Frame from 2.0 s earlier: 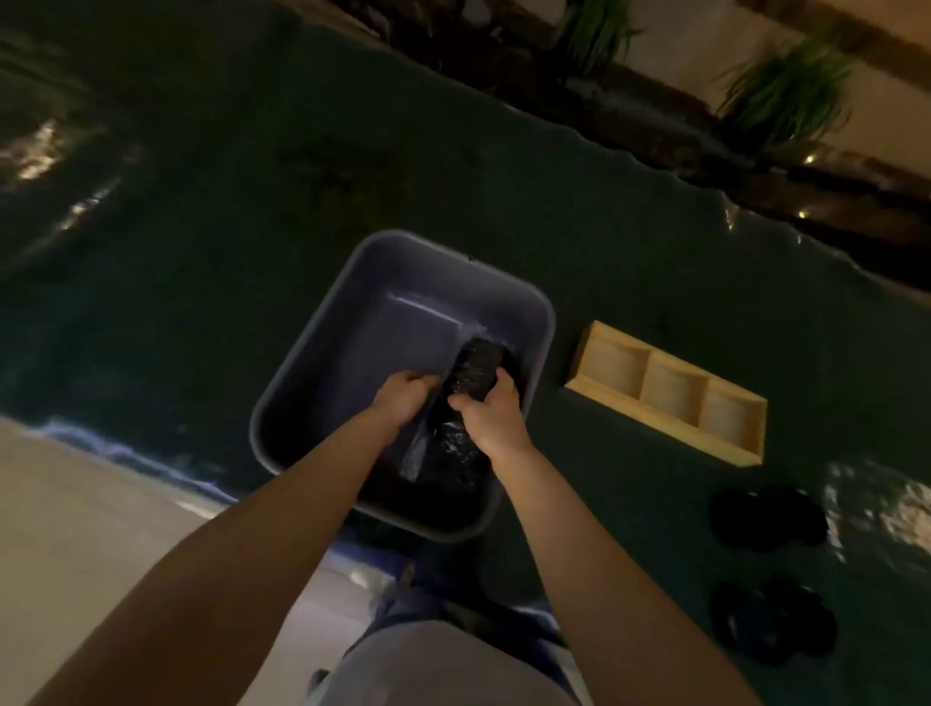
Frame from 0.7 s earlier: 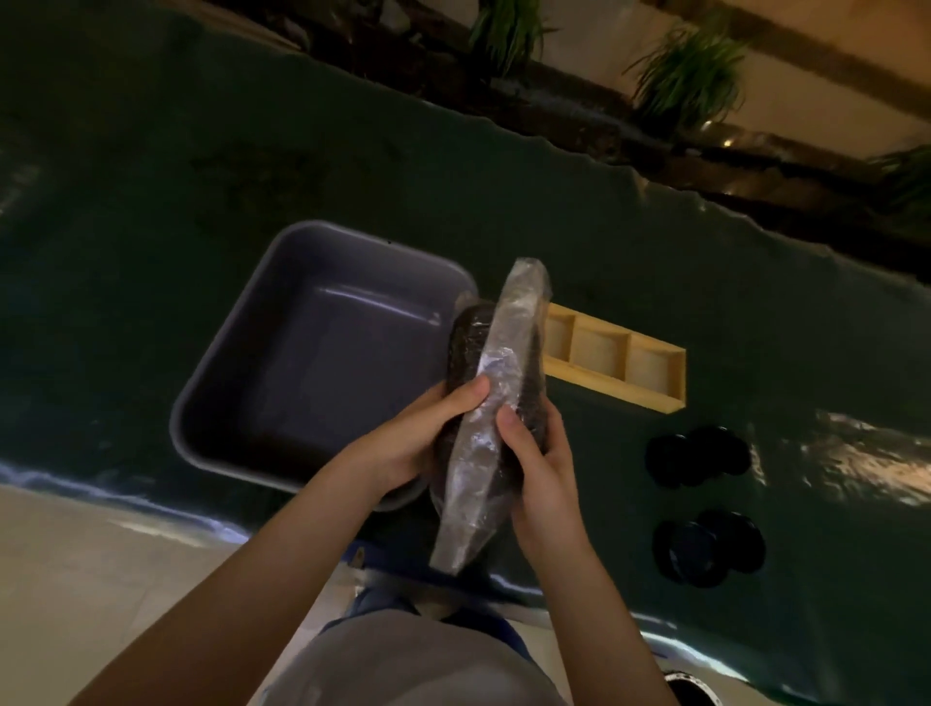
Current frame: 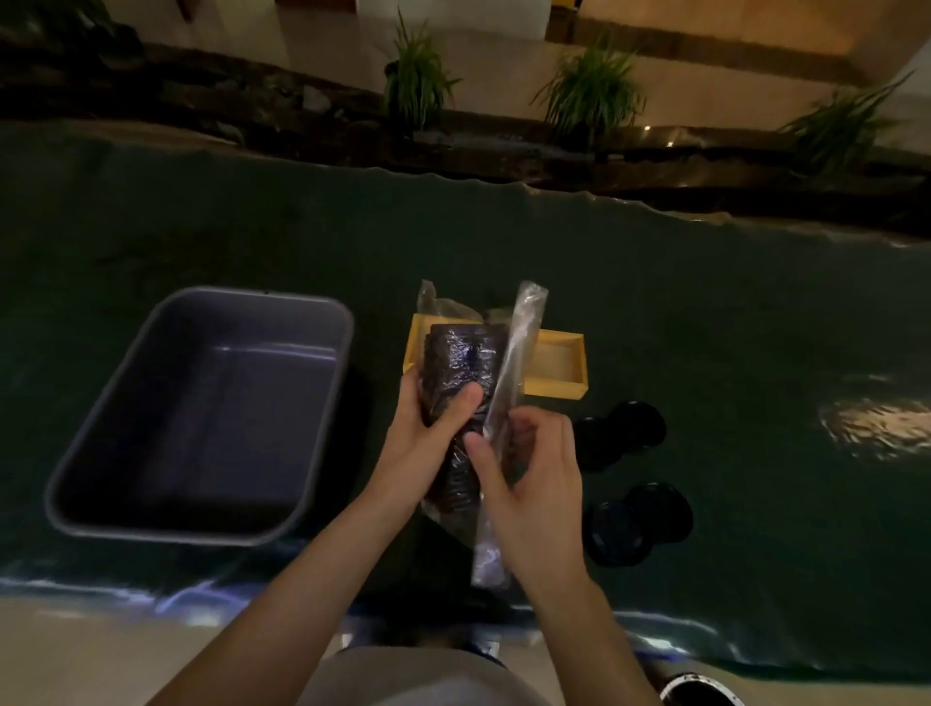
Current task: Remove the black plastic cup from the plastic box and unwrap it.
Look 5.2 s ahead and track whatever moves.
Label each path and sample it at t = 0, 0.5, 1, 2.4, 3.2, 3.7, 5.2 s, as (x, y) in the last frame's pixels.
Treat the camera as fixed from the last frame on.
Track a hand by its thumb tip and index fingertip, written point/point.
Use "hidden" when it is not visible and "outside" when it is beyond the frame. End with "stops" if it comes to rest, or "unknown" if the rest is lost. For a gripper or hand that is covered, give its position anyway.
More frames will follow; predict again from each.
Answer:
clear plastic wrapping bag: (480, 422) (506, 413) (488, 390) (482, 426) (467, 490) (490, 489) (473, 471)
stack of black plastic cups: (463, 410) (481, 411) (461, 393) (433, 426) (448, 503) (470, 508) (456, 477)
left hand: (485, 391)/(451, 352) (484, 377)/(449, 352) (477, 370)/(427, 316) (419, 377)/(405, 374) (483, 476)/(490, 473) (464, 459)/(475, 460) (423, 481)/(428, 452)
right hand: (470, 439)/(504, 418) (562, 418)/(551, 421) (497, 401)/(512, 401) (539, 392)/(529, 393) (489, 474)/(483, 471) (517, 467)/(512, 465) (501, 559)/(515, 570)

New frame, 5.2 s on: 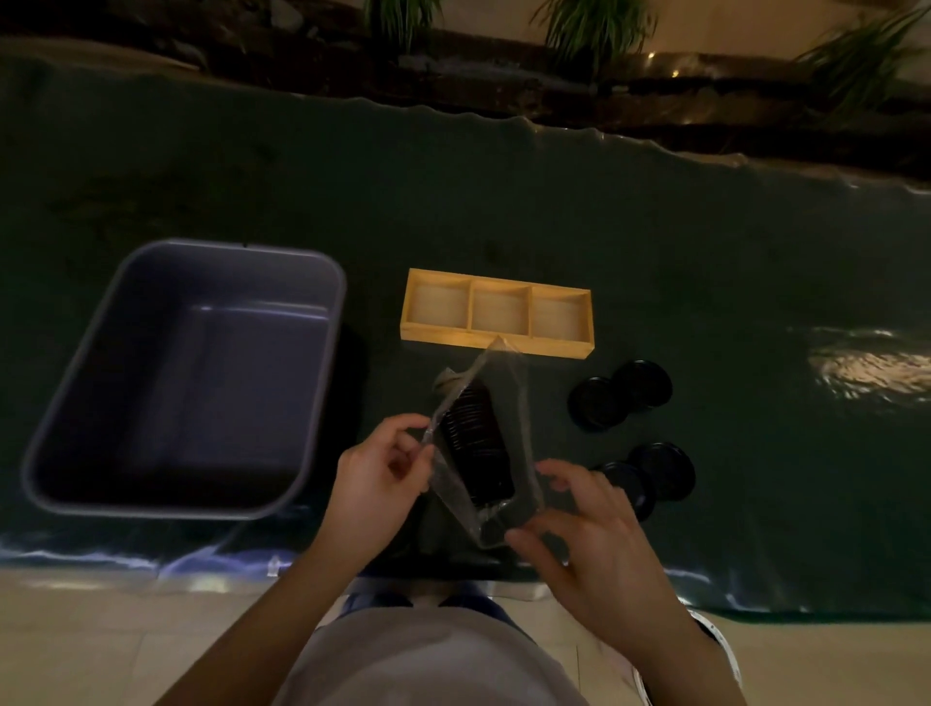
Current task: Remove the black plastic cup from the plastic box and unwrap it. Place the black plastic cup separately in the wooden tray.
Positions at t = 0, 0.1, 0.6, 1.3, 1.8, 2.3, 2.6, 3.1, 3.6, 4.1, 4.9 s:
clear plastic wrapping bag: (483, 444) (484, 444) (497, 446) (497, 448) (510, 447) (535, 453) (528, 477) (488, 452) (437, 415) (442, 425) (409, 456)
stack of black plastic cups: (476, 444) (476, 444) (476, 444) (476, 444) (473, 457) (503, 457) (517, 455) (545, 462) (634, 470) (656, 471) (588, 478)
left hand: (430, 455)/(435, 426) (429, 453)/(439, 424) (410, 441)/(422, 420) (407, 433)/(419, 419) (432, 430)/(438, 414) (434, 425)/(437, 415) (473, 406)/(479, 422) (412, 385)/(406, 385) (351, 399)/(338, 374) (413, 419)/(403, 396) (512, 449)/(498, 346)
right hand: (515, 536)/(528, 544) (513, 513)/(521, 515) (459, 490)/(434, 404) (465, 474)/(432, 413) (468, 478)/(437, 431) (477, 488)/(479, 420) (472, 487)/(493, 408) (483, 488)/(513, 407) (564, 487)/(614, 419) (554, 473)/(615, 395) (491, 486)/(524, 382)

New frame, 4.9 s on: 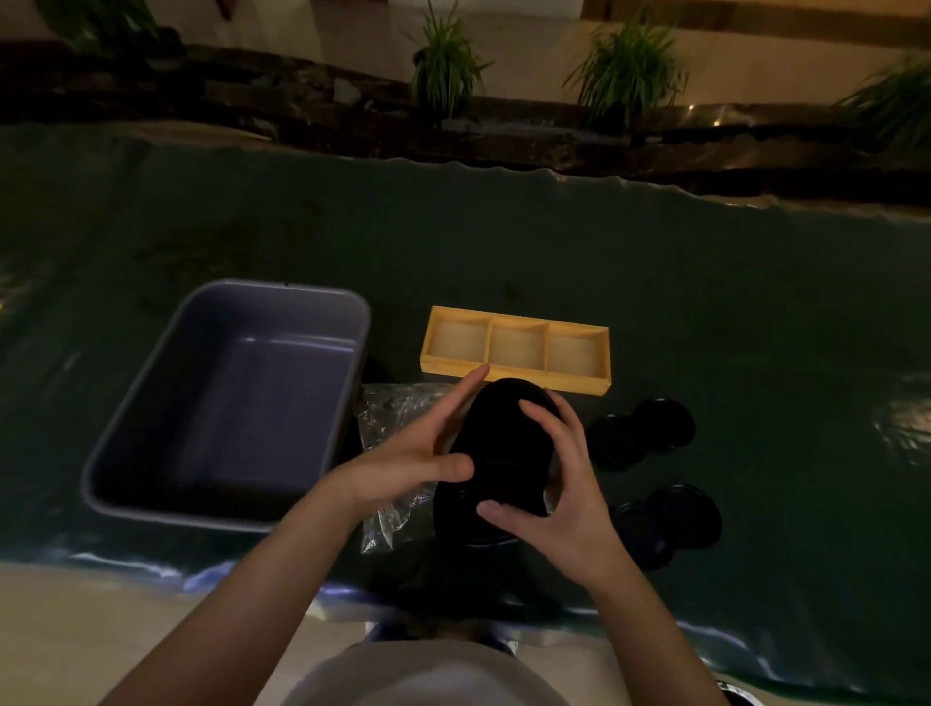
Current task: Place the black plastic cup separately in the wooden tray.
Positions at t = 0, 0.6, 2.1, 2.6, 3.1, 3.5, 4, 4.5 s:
stack of black plastic cups: (498, 460) (478, 414) (434, 412) (390, 392) (373, 393) (368, 389) (406, 354) (437, 338)
short stack of black plastic cups: hidden hidden (487, 416) (433, 391) (418, 390) (418, 387) (463, 345) (507, 321)
left hand: (491, 463)/(494, 371) (504, 413)/(441, 349) (435, 437)/(384, 357) (395, 420)/(350, 343) (372, 418)/(336, 343) (364, 406)/(329, 341) (421, 368)/(368, 319) (464, 347)/(405, 312)
right hand: (480, 504)/(516, 406) (526, 446)/(548, 407) (456, 458)/(513, 387) (396, 436)/(467, 354) (399, 432)/(438, 357) (419, 406)/(458, 352) (447, 378)/(469, 322) (484, 365)/(515, 312)

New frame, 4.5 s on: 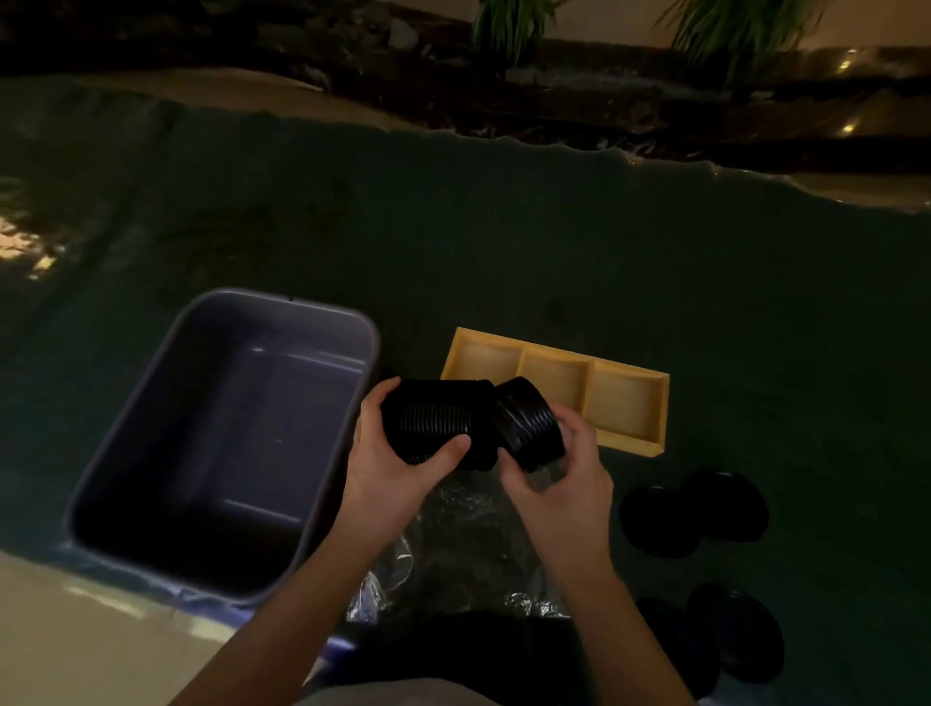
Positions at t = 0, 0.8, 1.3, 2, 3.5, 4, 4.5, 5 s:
stack of black plastic cups: (436, 424) (416, 432) (411, 433) (408, 430) (454, 425) (454, 430) (456, 418) (439, 424)
short stack of black plastic cups: (527, 424) (498, 425) (527, 373) (480, 368) stops
short stack of black plastic cups: hidden hidden hidden hidden (510, 431) (527, 433) (584, 390) (555, 380)
left hand: (468, 442)/(404, 375) (452, 454)/(385, 388) (421, 447)/(364, 402) (410, 443)/(364, 406) (468, 462)/(435, 371) (476, 464)/(446, 379) (482, 440)/(446, 372) (470, 445)/(425, 378)
right hand: (495, 458)/(540, 403) (472, 464)/(503, 417) (502, 394)/(536, 364) (471, 377)/(474, 364) (464, 480)/(517, 415) (489, 482)/(532, 425) (557, 422)/(597, 382) (542, 420)/(542, 390)

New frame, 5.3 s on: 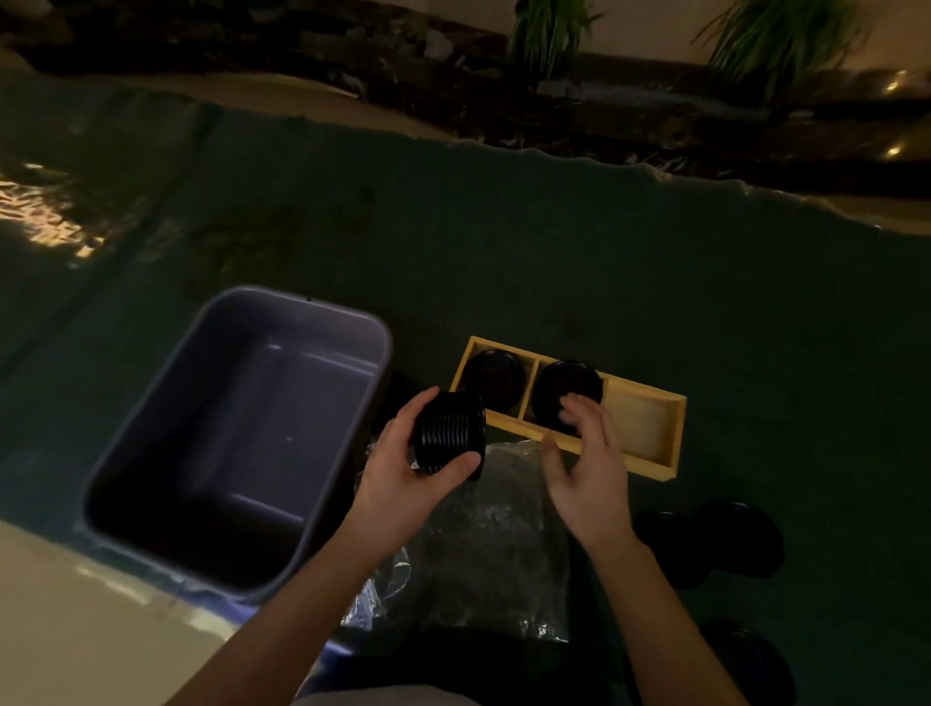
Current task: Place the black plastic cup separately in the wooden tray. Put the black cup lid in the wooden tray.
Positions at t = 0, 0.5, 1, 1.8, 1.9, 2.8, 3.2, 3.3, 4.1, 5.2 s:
stack of black plastic cups: (448, 432) (547, 467) (617, 461) (636, 420) stops
black cup lid: (673, 547) (673, 547) (673, 547) hidden hidden (670, 546) (662, 549) (663, 550) (604, 534) (604, 512)
black cup lid: (739, 539) (739, 539) (739, 539) (739, 539) (739, 539) (739, 539) (739, 539) (739, 539) (739, 539) (682, 547)
black cup lid: (683, 692) (683, 692) (683, 692) hidden hidden (683, 692) (677, 692) (678, 695) (725, 647) (689, 548)
black cup lid: (746, 665) (746, 665) (746, 665) (746, 665) (746, 665) (746, 665) (746, 665) (746, 665) (708, 640) (682, 547)
left hand: (475, 459)/(436, 385) (578, 519)/(541, 409) (598, 504)/(588, 449) (487, 529)/(492, 516) (492, 532)/(499, 518) (647, 546)/(641, 511) (652, 532)/(641, 520) (650, 531)/(639, 524) (589, 519)/(595, 500) (591, 493)/(593, 478)
right hand: (542, 442)/(561, 398) (515, 514)/(572, 462) (589, 494)/(630, 469) (624, 453)/(633, 424) (628, 458)/(637, 426) outside outside outside (745, 670)/(758, 680) (714, 555)/(719, 556)

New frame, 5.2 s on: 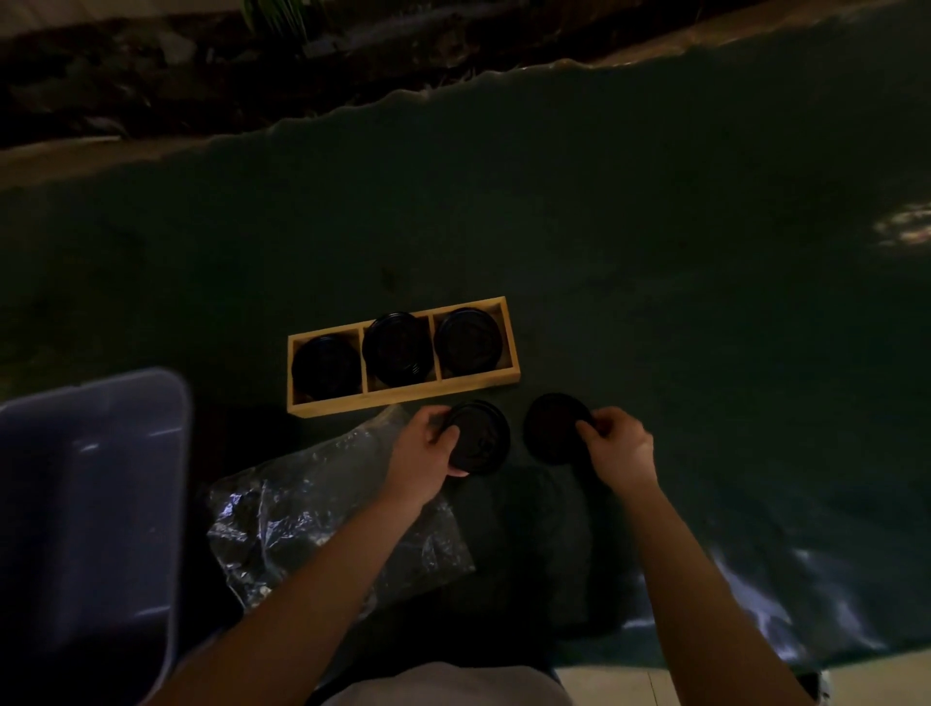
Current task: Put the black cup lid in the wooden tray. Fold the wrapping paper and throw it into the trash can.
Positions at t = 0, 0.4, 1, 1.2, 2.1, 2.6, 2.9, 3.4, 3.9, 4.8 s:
clear plastic wrapping bag: (335, 517) (335, 517) (335, 517) (335, 517) (335, 517) (335, 517) (335, 540) (349, 535) (347, 554) (348, 529)
black cup lid: (474, 437) (470, 445) (440, 456) (442, 440) (467, 335) stops
black cup lid: (556, 429) (474, 442) (442, 454) (444, 438) (468, 335) stops
black cup lid: (559, 428) (474, 440) (442, 452) (444, 436) (468, 333) stops
black cup lid: (557, 429) (474, 442) (443, 453) (444, 438) (469, 335) stops
left hand: (453, 427)/(449, 413) (432, 410)/(447, 413) (397, 430)/(409, 424) (426, 456)/(409, 416) (319, 488)/(308, 469) (265, 543)/(243, 514) (256, 571)/(220, 548) (265, 555)/(276, 567) (200, 588)/(205, 583) (135, 536)/(178, 560)
right hand: (581, 423)/(589, 420) (496, 435)/(502, 434) (439, 447)/(452, 420) (443, 434)/(454, 411) (477, 332)/(503, 326) (472, 374)/(484, 370) (442, 517)/(450, 538) (488, 568)/(486, 588) (522, 653)/(521, 621) (482, 471)/(465, 480)

